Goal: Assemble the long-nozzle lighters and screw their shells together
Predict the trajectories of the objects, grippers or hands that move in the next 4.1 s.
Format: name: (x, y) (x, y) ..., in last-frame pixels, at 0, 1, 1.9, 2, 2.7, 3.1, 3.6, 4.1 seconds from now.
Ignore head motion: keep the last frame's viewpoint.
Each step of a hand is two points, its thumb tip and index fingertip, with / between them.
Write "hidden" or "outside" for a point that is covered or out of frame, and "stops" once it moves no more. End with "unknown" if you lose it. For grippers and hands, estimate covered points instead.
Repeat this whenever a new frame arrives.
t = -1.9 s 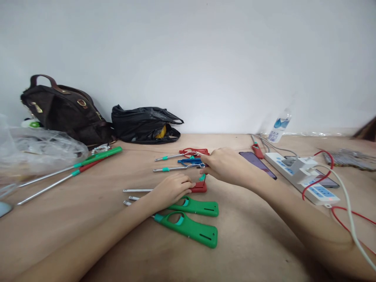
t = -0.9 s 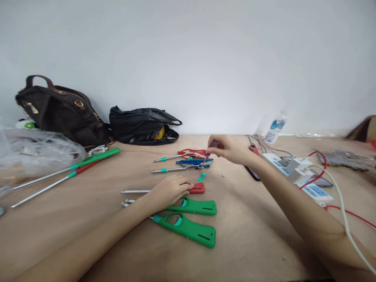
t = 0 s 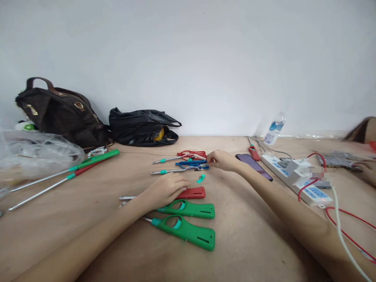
blue lighter shell half: (192, 166) (191, 170) (193, 172) (193, 173) stops
blue lighter shell cover: (193, 163) (193, 163) (193, 163) (193, 163) (193, 163) (193, 163) (187, 169) (186, 167)
metal nozzle with igniter assembly: (173, 172) (180, 177) stops
teal plastic trigger: (201, 179) (201, 179) (201, 179) (201, 179) (202, 181) (195, 167) (189, 164) (189, 165)
left hand: (184, 187)/(190, 188) (174, 177)/(177, 179) (176, 179)/(180, 182) stops
right hand: (213, 163)/(210, 165) (213, 172)/(210, 175) (208, 176)/(202, 179) (208, 178)/(203, 181) (207, 179)/(207, 178) (200, 167)/(201, 167) (195, 169)/(198, 170) (193, 164)/(194, 164)

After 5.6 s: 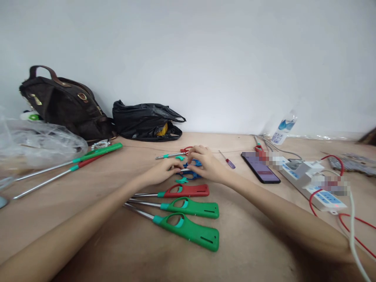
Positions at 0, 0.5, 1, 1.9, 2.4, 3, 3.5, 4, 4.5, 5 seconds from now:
red long-nozzle lighter: (183, 191) (183, 191) (183, 191) (183, 191) (183, 191) (183, 191) (183, 191) (183, 191) (183, 191) (194, 190)
green long-nozzle lighter: (183, 226) (183, 226) (183, 226) (183, 226) (183, 226) (183, 226) (183, 226) (183, 226) (183, 226) (190, 231)
blue lighter shell half: (193, 173) (196, 178) (197, 179) (193, 178) (192, 178) (192, 179) (192, 179) (192, 178) (194, 182) (202, 181)
metal nozzle with igniter assembly: (184, 170) (186, 174) (186, 174) (182, 171) (180, 174) (180, 174) (181, 175) (181, 175) (183, 179) (168, 180)
left hand: (182, 170)/(184, 172) (182, 172)/(184, 174) (180, 172)/(183, 174) (176, 169)/(180, 172) (176, 172)/(178, 175) (176, 174)/(178, 176) (175, 175)/(175, 179) (176, 176)/(176, 181) (175, 179)/(175, 183) (189, 231)/(210, 195)
right hand: (188, 166)/(188, 165) (210, 181)/(207, 176) (216, 175)/(212, 176) (207, 173)/(205, 175) (206, 176)/(203, 176) (205, 175)/(203, 176) (205, 176)/(203, 177) (206, 175)/(204, 178) (210, 180)/(207, 181) (211, 180)/(209, 181)

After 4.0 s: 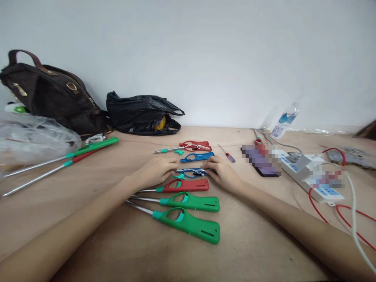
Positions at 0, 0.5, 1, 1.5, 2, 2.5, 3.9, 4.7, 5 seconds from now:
red long-nozzle lighter: (182, 186) (182, 186) (194, 185) (186, 192) (188, 193) stops
green long-nozzle lighter: (187, 202) (187, 202) (192, 204) (213, 205) (201, 209) stops
green long-nozzle lighter: (183, 220) (183, 220) (190, 226) (210, 231) (203, 232) stops
blue lighter shell half: (192, 173) (193, 177) (201, 175) (198, 177) stops
metal nozzle with igniter assembly: (180, 170) (183, 174) (167, 175) (170, 175) (186, 174) (187, 174) (193, 174) (192, 173) (179, 175)
left hand: (175, 171)/(175, 175) (174, 174)/(174, 178) (190, 226)/(210, 190) (229, 257)/(235, 211) (184, 169)/(188, 170) (187, 170)/(188, 173) (189, 172)/(189, 177) (189, 172)/(188, 176) (184, 161)/(185, 165)
right hand: (206, 170)/(203, 172) (210, 175)/(206, 176) (210, 175)/(208, 176) (211, 174)/(208, 176) (208, 178)/(207, 178) (205, 181)/(205, 181) (201, 174)/(201, 171) (211, 173)/(210, 175) (209, 172)/(209, 175)

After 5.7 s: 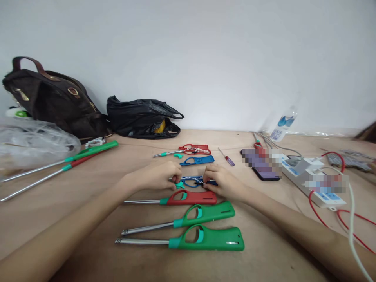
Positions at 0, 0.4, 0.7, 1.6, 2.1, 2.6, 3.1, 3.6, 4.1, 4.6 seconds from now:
metal nozzle with igniter assembly: (185, 179) (194, 177) (196, 177) (197, 178) (196, 178) (146, 180) (146, 180) (147, 180) (153, 178) (154, 178)
teal plastic trigger: (179, 184) (188, 179) (190, 179) (193, 175) (189, 174) (191, 180) stops
left hand: (173, 186)/(174, 187) (183, 179)/(179, 181) (187, 178)/(181, 181) (193, 181)/(185, 181) (191, 179)/(191, 171) (190, 178)/(191, 181) (190, 177)/(189, 180) (191, 178)/(192, 181) stops

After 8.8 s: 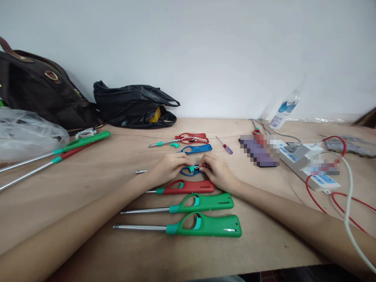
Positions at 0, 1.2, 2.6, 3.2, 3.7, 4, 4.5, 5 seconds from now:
metal nozzle with igniter assembly: (143, 172) (144, 173) (144, 173) (140, 174) (182, 169) (182, 169) (184, 168) (140, 176)
left hand: (184, 164)/(191, 169) (187, 164)/(190, 167) (183, 168)/(192, 173) (185, 174)/(191, 177) (181, 163)/(190, 165) (179, 164)/(189, 166) (182, 164)/(190, 165) (185, 167)/(188, 169)
right hand: (201, 168)/(201, 170) (203, 168)/(203, 169) (204, 169)/(205, 172) (205, 173)/(204, 177) (205, 169)/(203, 172) (203, 170)/(196, 170) (205, 160)/(199, 159) (199, 153)/(196, 148)

